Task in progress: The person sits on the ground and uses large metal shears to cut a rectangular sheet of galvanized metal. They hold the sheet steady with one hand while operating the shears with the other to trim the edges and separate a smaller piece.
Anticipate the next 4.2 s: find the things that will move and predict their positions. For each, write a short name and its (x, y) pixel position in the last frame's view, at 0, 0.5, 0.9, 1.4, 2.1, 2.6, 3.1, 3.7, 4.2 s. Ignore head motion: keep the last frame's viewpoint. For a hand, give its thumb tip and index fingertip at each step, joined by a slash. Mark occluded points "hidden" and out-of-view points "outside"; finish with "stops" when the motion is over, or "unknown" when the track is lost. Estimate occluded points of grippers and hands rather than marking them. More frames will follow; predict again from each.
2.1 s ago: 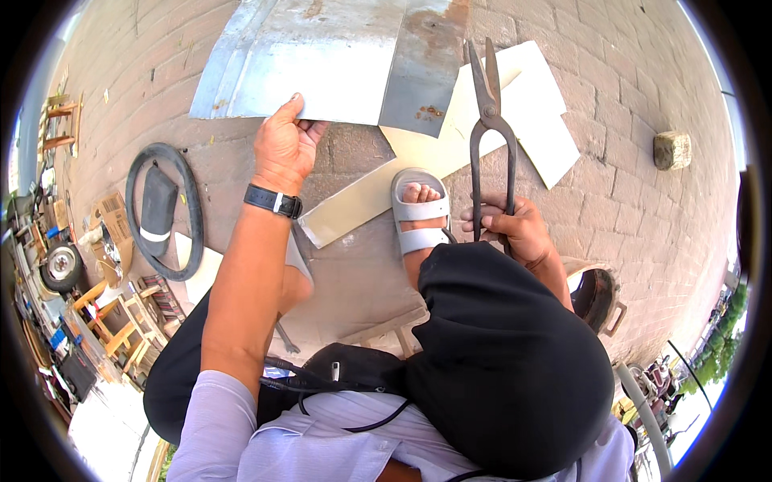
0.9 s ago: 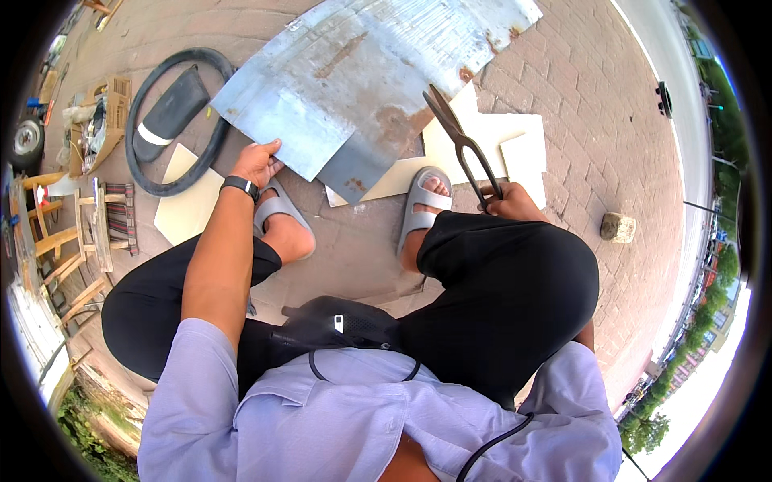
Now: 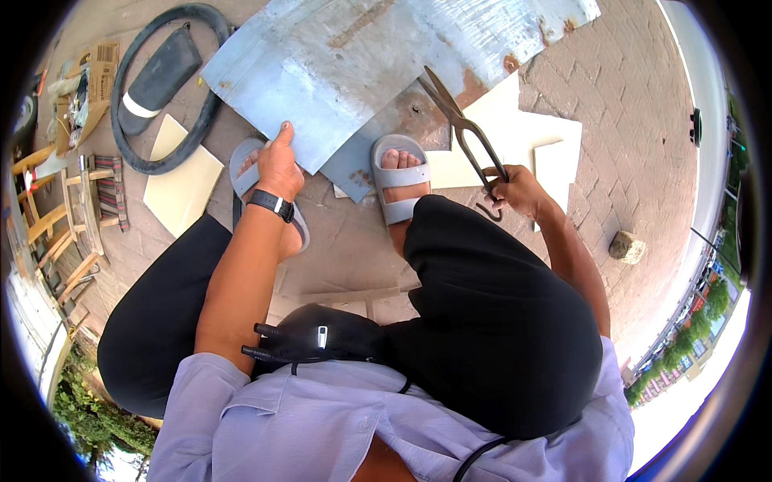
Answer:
large iron shears: (462, 125) (447, 109) stops
left hand: (285, 121)/(292, 124) (278, 123)/(281, 122) (271, 125)/(277, 128) (267, 124)/(273, 125) (268, 127)/(272, 130) (272, 127)/(277, 131) (274, 127)/(279, 131) (278, 126)/(281, 127) (279, 125)/(284, 125)
right hand: (496, 190)/(484, 177) (483, 174)/(464, 160) (487, 176)/(466, 158) (485, 172)/(464, 159) (482, 153)/(470, 160) (481, 152)/(474, 160) (476, 151)/(483, 157) (479, 153)/(474, 156) (479, 153)/(478, 153)

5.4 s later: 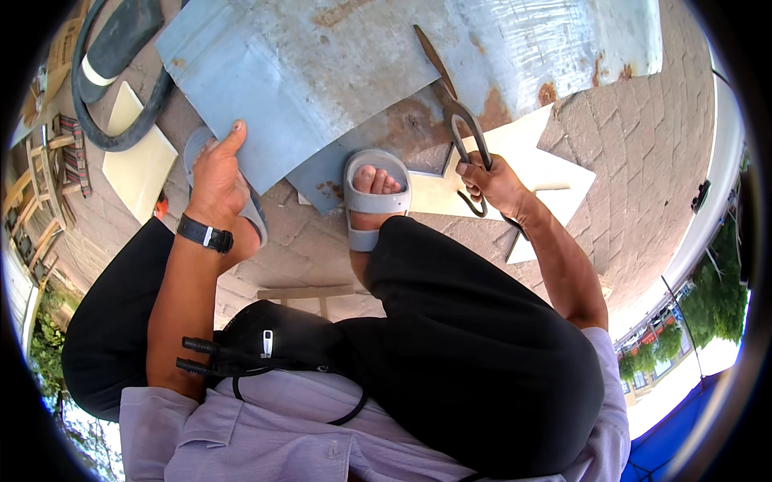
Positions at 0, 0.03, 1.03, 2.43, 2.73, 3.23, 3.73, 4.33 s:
rust-spotted galvanized metal sheet: (405, 52) (405, 52) (408, 51) (407, 49) (408, 50) (408, 49) (410, 50) (456, 95)
large iron shears: (455, 110) (455, 109) (457, 110) (453, 91) (453, 90) (455, 92) (455, 87) (461, 136)
left hand: (238, 120)/(246, 113) (239, 120)/(246, 113) (241, 120)/(245, 114) (243, 118)/(250, 114) (243, 117)/(250, 114) (244, 119)/(247, 117) (247, 112)/(253, 109) (274, 90)/(281, 90)
right hand: (458, 167)/(471, 180) (458, 167)/(471, 180) (470, 174)/(474, 180) (471, 164)/(471, 176) (469, 161)/(468, 176) (464, 161)/(471, 179) (465, 156)/(468, 173) (450, 207)/(454, 213)

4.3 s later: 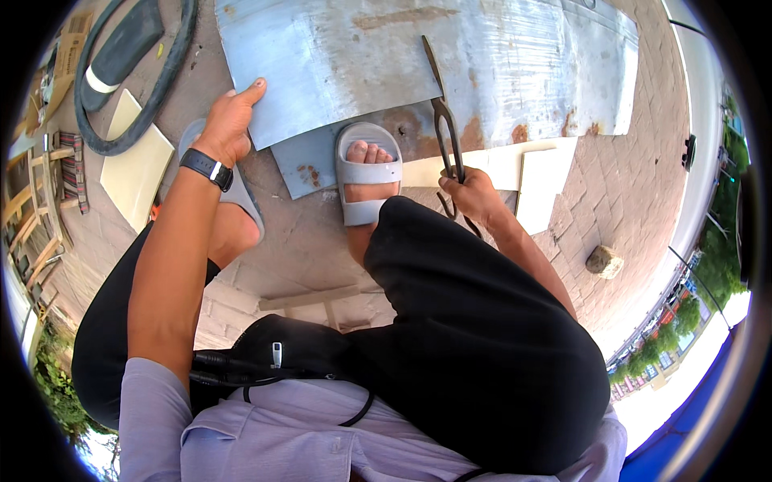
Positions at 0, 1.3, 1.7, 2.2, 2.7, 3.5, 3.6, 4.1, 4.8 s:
right hand: (444, 180)/(449, 188) (454, 186)/(449, 186) (452, 175)/(444, 165) (452, 181)/(447, 174) (448, 164)/(441, 158) (443, 159)/(444, 163) (443, 160)/(447, 163) (444, 155)/(451, 166) (463, 180)/(465, 178)

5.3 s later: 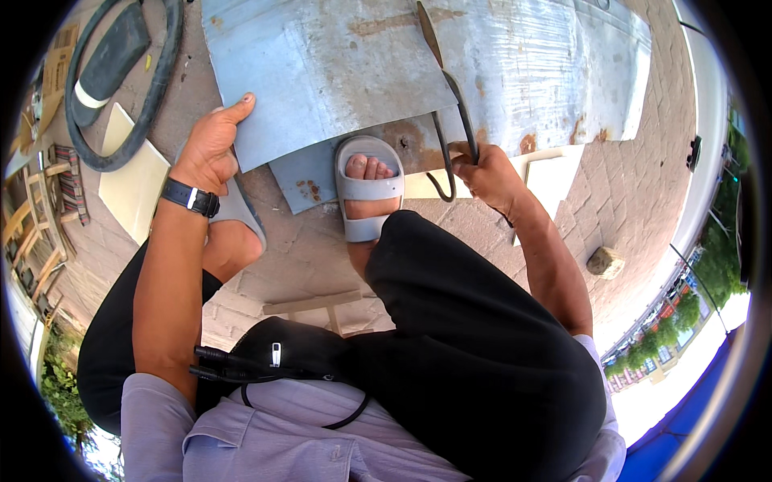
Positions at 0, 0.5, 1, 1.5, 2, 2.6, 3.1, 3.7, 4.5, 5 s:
large iron shears: (454, 88) (455, 87) (454, 87) (452, 86) (450, 88) (450, 87) (452, 73) stops
right hand: (458, 167)/(450, 150) (461, 172)/(448, 137) (451, 166)/(444, 160) (451, 161)/(453, 166) (444, 157)/(452, 168) (453, 161)/(454, 156) (458, 136)/(450, 126) (448, 137)/(441, 120) (440, 137)/(444, 141) (453, 154)/(462, 154)

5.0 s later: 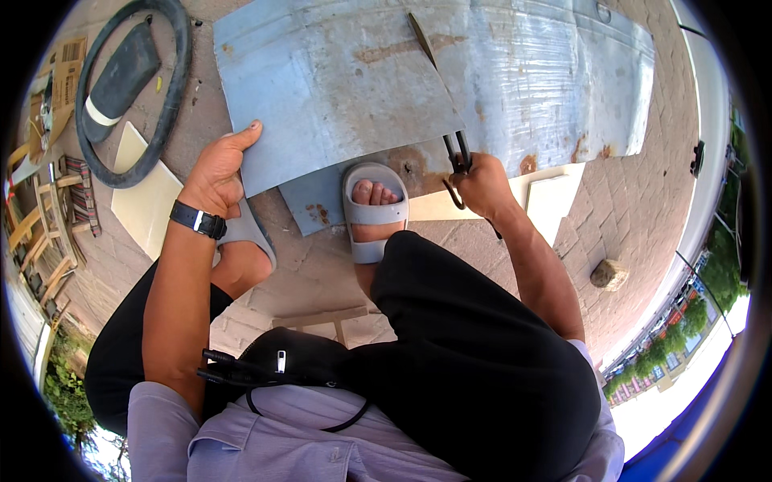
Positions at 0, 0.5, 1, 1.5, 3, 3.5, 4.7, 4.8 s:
large iron shears: (446, 93) (451, 81) (448, 79) (449, 78) (426, 46) stops
right hand: (452, 175)/(461, 174) (452, 153)/(453, 152) (447, 155)/(438, 149) (455, 151)/(450, 148) (449, 154)/(456, 157) (442, 143)/(447, 151) (442, 142)/(439, 144) (438, 144)/(435, 143)

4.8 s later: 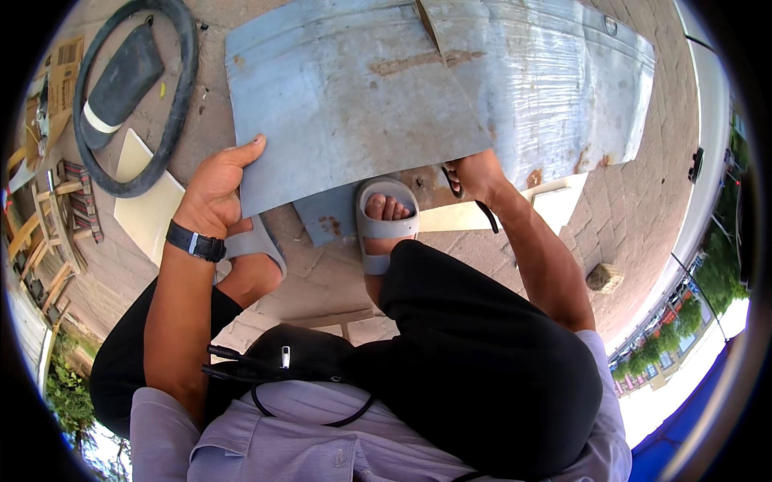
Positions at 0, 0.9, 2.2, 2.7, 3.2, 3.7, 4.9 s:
large iron shears: (439, 51) (428, 26) (430, 24) (431, 25) (424, 18) (420, 18) (424, 7)
left hand: (259, 137)/(274, 148) (259, 130)/(279, 137) (244, 124)/(269, 137) (250, 129)/(270, 142) (249, 133)/(267, 145) (250, 137)/(268, 145) (236, 122)/(262, 133)
right hand: (444, 154)/(440, 153) (460, 160)/(456, 143) (449, 127)/(438, 121) (441, 133)/(431, 129) (435, 143)/(427, 133) (438, 144)/(429, 136) (441, 126)/(432, 109)

